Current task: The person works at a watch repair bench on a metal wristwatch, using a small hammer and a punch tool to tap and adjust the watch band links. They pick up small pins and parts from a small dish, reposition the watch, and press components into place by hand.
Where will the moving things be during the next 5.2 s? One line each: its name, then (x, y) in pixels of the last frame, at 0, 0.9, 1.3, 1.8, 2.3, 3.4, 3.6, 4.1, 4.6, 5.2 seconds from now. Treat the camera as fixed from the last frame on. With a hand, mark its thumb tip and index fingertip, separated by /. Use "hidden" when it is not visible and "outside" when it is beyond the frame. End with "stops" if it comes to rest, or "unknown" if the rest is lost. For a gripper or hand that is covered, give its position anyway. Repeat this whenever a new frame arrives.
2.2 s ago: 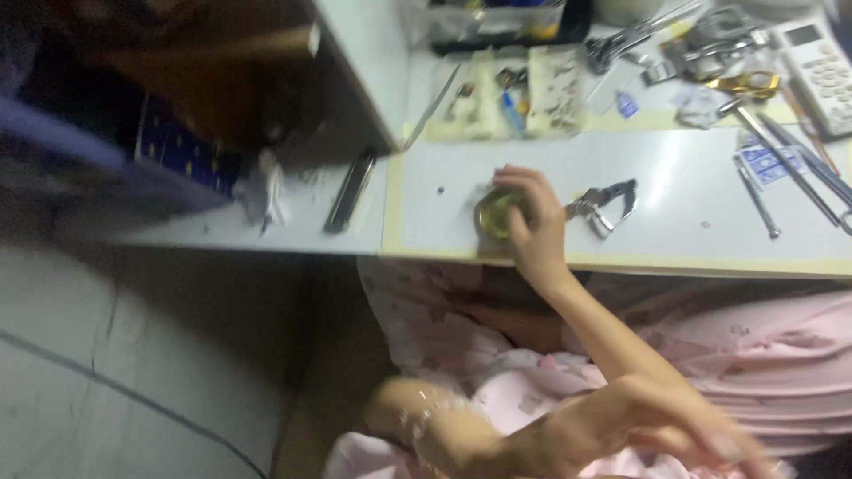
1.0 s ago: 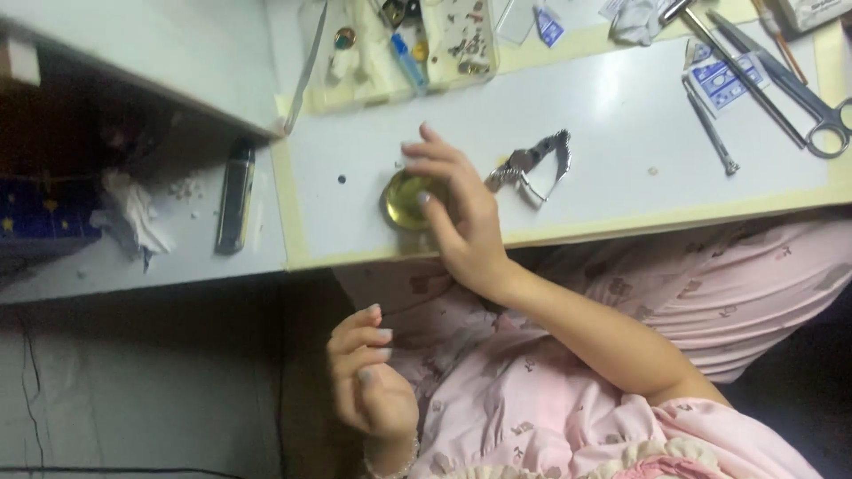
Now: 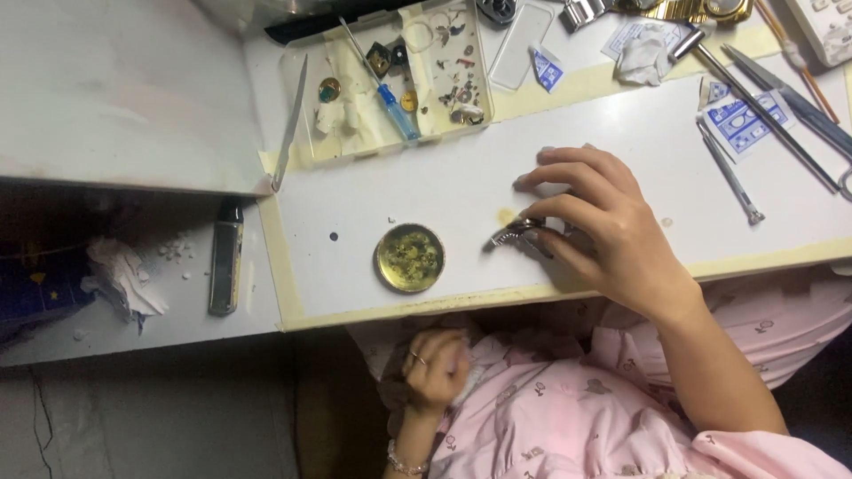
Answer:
silver metal wristwatch: (527, 232) (554, 227) (549, 240) (541, 246) (540, 252) (540, 255) (540, 252) (550, 259) (553, 265) (555, 291)
left hand: (461, 348)/(463, 339) (526, 240)/(541, 214) (550, 250)/(547, 230) (539, 248)/(534, 239) (546, 258)/(535, 245) (526, 240)/(520, 281) (527, 235)/(523, 274) (547, 264)/(540, 277) (551, 276)/(542, 283) (553, 297)/(557, 297)
right hand: (532, 240)/(531, 218) (573, 219)/(566, 214) (560, 236)/(549, 228) (551, 242)/(545, 231) (553, 241)/(545, 236) (549, 263)/(546, 256) (544, 263)/(545, 255) (554, 266)/(567, 278) (560, 264)/(565, 280) (560, 298)/(547, 298)

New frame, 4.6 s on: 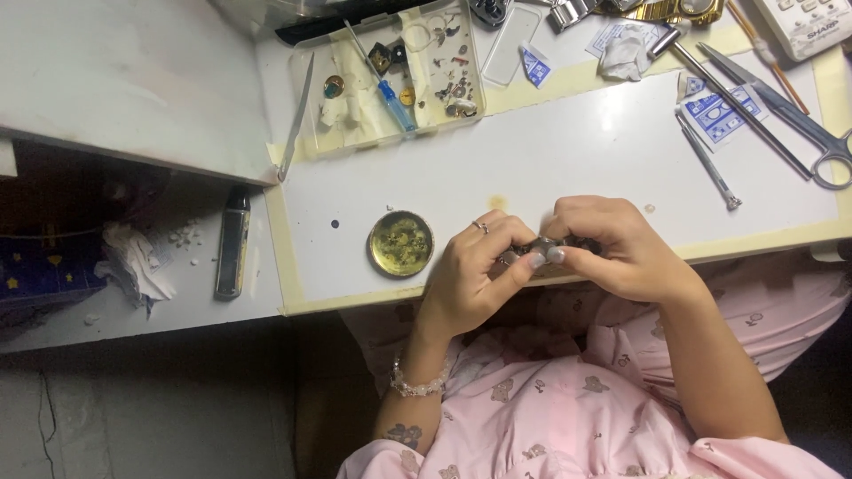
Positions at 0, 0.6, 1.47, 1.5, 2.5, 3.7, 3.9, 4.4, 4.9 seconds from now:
silver metal wristwatch: (546, 250) (545, 274) (571, 387) (571, 386) (535, 342) (544, 385) (542, 412) (547, 469) (569, 450)
left hand: (540, 255)/(533, 264) (542, 274)/(547, 276) (557, 386)/(563, 377) (557, 385)/(562, 376) (514, 330)/(524, 344) (530, 407)/(530, 403) (528, 433)/(522, 428) outside/(532, 477) (550, 466)/(539, 468)
right hand: (550, 246)/(556, 263) (550, 277)/(539, 280) (573, 395)/(580, 387) (573, 394)/(579, 387) (554, 347)/(550, 299) (571, 386)/(567, 378) (559, 423)/(559, 410) (546, 472)/(567, 463) (564, 443)/(576, 439)

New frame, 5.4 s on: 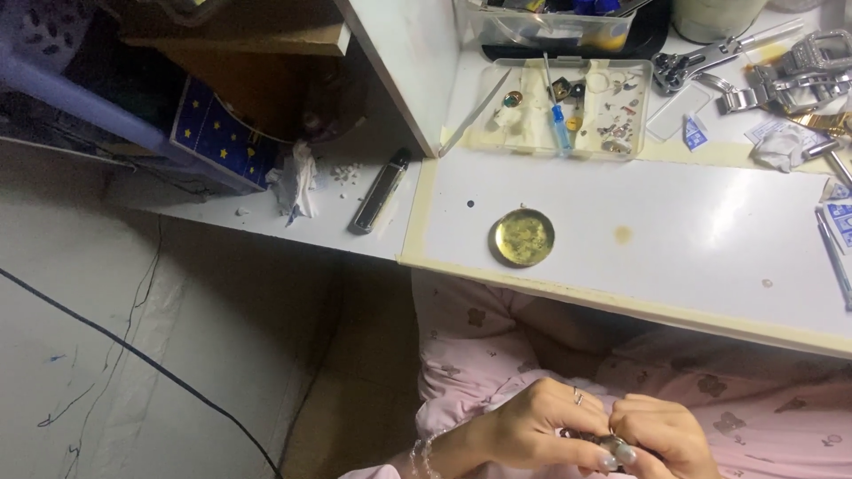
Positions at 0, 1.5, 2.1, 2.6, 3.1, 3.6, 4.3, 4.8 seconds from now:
silver metal wristwatch: (614, 450) (632, 415) (630, 393) (633, 333) (636, 290) (639, 275) (648, 281) (642, 282)
left hand: (603, 463)/(597, 460) (628, 410)/(622, 413) (624, 371)/(623, 394) (630, 330)/(629, 320) (638, 295)/(644, 266) (637, 272)/(637, 254) (635, 265)/(638, 260) (634, 263)/(639, 262)
right hand: (615, 453)/(628, 462) (642, 416)/(645, 438) (662, 381)/(643, 418) (644, 339)/(640, 343) (655, 316)/(667, 277) (652, 297)/(657, 263) (661, 289)/(658, 271) (658, 291)/(662, 276)

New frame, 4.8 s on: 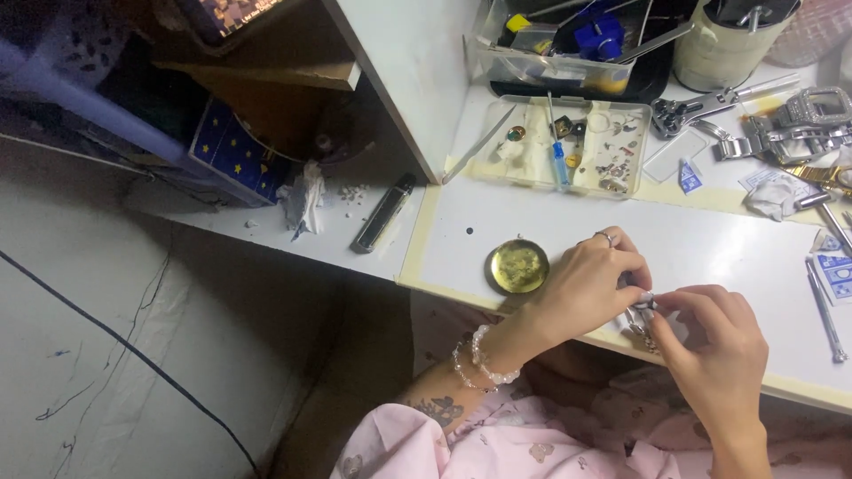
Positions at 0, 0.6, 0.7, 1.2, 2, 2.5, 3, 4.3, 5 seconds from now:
silver metal wristwatch: (642, 311) (636, 308) (637, 312) (628, 307) (637, 300) (639, 297) (634, 296) stops
small metal hammer: (837, 230) (837, 230) (837, 230) (837, 230) outside (839, 260) (833, 250) (711, 285) (701, 287)
left hand: (634, 292)/(639, 291) (631, 310)/(643, 296) (633, 311)/(640, 294) (644, 345)/(648, 298) (651, 364)/(656, 305) (652, 360)/(653, 302) (651, 356)/(649, 298) (651, 357)/(640, 294) (651, 353)/(640, 298)
right hand: (657, 321)/(662, 306) (655, 319)/(656, 300) (658, 317)/(655, 297) (807, 309)/(837, 276) (843, 290)/(845, 283) (843, 272)/(849, 260) (839, 270)/outside (724, 341)/(720, 318) (724, 346)/(719, 321)

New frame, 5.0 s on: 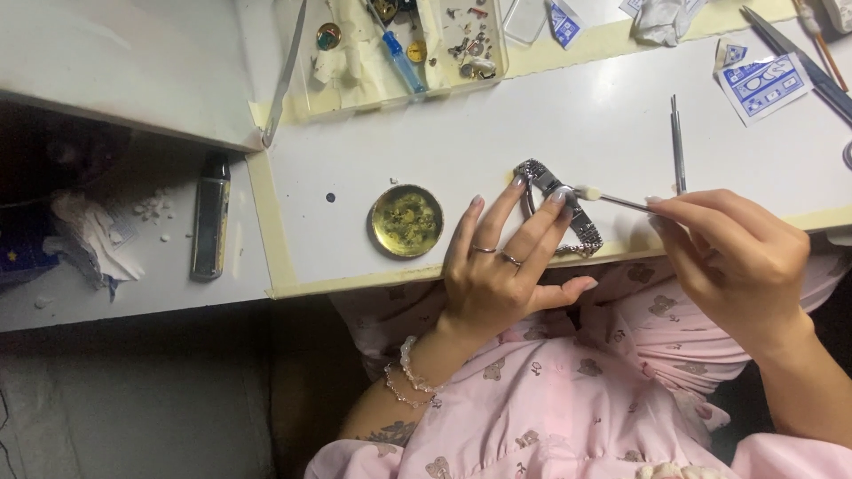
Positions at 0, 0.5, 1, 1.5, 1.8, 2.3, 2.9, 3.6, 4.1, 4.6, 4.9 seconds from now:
silver metal wristwatch: (559, 204) (553, 202) (553, 217) (578, 222) (575, 211) (574, 211) (574, 210) (576, 207) (574, 209) (585, 220) (587, 222)
small metal hammer: (636, 206) (637, 214) (641, 190) (677, 231) (655, 216) (644, 217) (653, 217) (635, 234) (632, 237) (687, 197) (673, 197)
left hand: (598, 274)/(567, 210) (587, 282)/(561, 200) (584, 292)/(558, 204) (614, 292)/(590, 222) (610, 276)/(589, 215) (610, 271)/(584, 215) (612, 278)/(571, 219) (616, 283)/(562, 226) (617, 282)/(562, 222) (623, 294)/(593, 213) (622, 286)/(592, 217)
right hand: (669, 225)/(658, 203) (655, 231)/(662, 210) (660, 198)/(660, 182) (698, 251)/(684, 221) (688, 230)/(671, 211) (683, 237)/(661, 218) (689, 241)/(677, 221) (674, 253)/(658, 236) (675, 255)/(657, 237) (713, 221)/(703, 199) (699, 219)/(690, 198)

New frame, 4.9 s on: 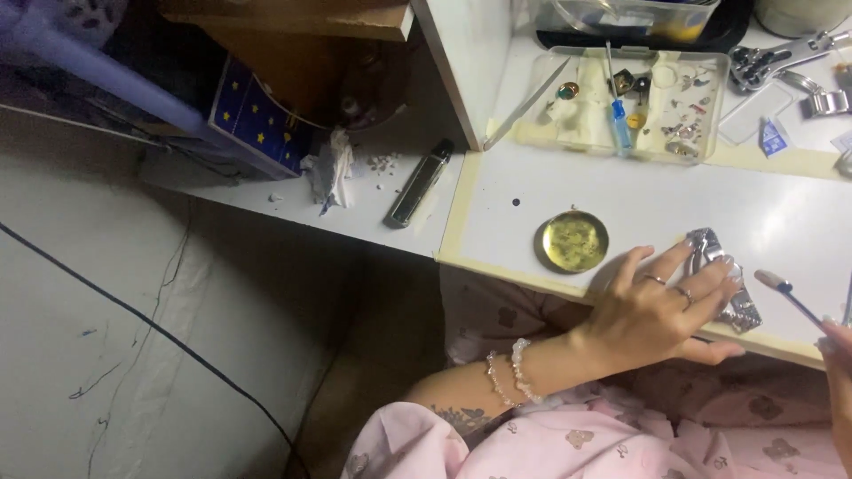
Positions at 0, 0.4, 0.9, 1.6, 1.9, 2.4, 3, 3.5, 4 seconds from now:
silver metal wristwatch: (723, 277) (727, 271) (722, 269) (721, 268) (724, 265) (718, 259) (724, 252) stops
small metal hammer: (808, 313) (794, 310) (789, 306) (789, 301) (787, 297) (813, 307) (819, 336) (780, 312) (797, 312)
left hand: (739, 344)/(729, 275) (737, 335)/(738, 272) (728, 336)/(739, 274) (733, 318)/(732, 273) (743, 314)/(733, 269) (735, 301)/(725, 274) (688, 285)/(725, 268) (697, 278)/(723, 268) (686, 281)/(718, 268)
right hand: (831, 346)/(826, 324) (824, 352)/(817, 324) (824, 343)/(820, 316) (813, 336)/(807, 309) (817, 333)/(810, 305) (834, 341)/(835, 315) (843, 375)/(849, 344) (814, 352)/(812, 324) (830, 349)/(822, 321)

